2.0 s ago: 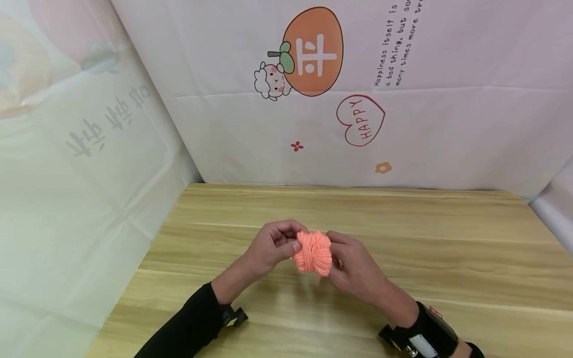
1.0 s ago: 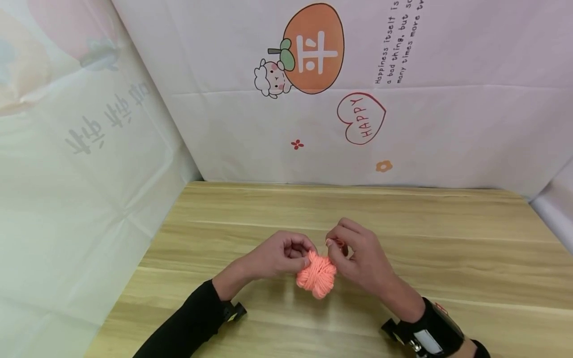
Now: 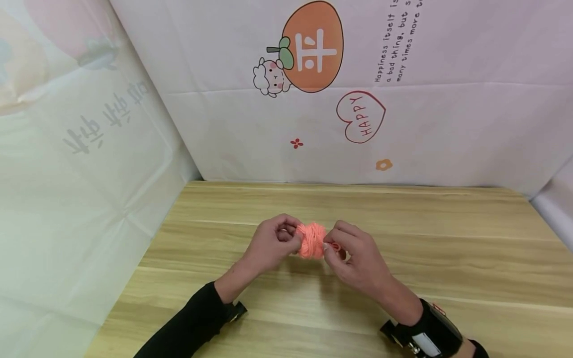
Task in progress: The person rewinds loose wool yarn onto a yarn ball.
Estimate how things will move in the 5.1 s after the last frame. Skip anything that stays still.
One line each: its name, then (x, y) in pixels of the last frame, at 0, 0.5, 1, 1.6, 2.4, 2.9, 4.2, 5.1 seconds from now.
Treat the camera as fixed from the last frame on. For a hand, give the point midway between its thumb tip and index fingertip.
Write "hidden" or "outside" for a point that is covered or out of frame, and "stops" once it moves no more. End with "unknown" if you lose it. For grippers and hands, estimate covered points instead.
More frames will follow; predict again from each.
coral pink yarn ball: (312, 241) (308, 224) (310, 224) (318, 230) (323, 242) (316, 235) (315, 241) (325, 279)
left hand: (307, 233) (304, 222) (304, 223) (312, 230) (325, 246) (317, 237) (316, 242) (326, 280)
right hand: (332, 250) (327, 250) (327, 247) (324, 233) (327, 249) (322, 247) (330, 247) (337, 253)

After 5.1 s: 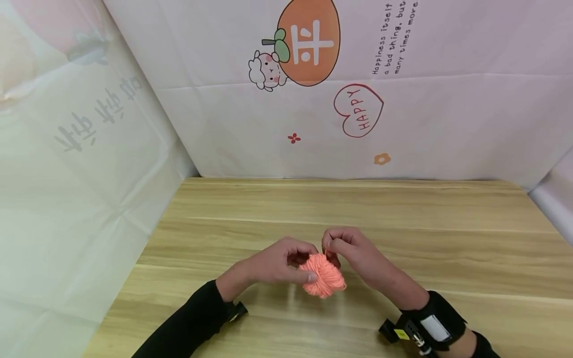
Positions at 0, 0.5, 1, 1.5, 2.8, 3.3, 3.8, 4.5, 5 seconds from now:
coral pink yarn ball: (322, 275) (322, 276) (320, 271) (315, 255) (305, 218) (307, 219) (313, 235) (315, 264) (315, 255)
left hand: (324, 276) (324, 278) (321, 272) (316, 258) (305, 224) (305, 221) (308, 231) (318, 256) (317, 249)
right hand: (335, 249) (337, 247) (337, 245) (333, 245) (320, 253) (321, 251) (321, 240) (328, 242) (332, 238)

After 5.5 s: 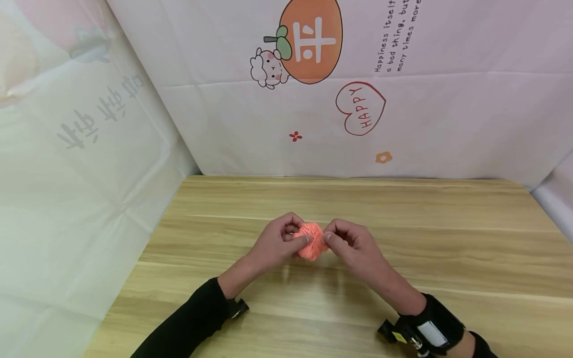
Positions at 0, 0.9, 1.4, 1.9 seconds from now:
coral pink yarn ball: (311, 241) (310, 222) (312, 222) (313, 228)
left hand: (313, 236) (306, 219) (308, 222) (310, 225)
right hand: (330, 239) (323, 244) (328, 225) (330, 226)

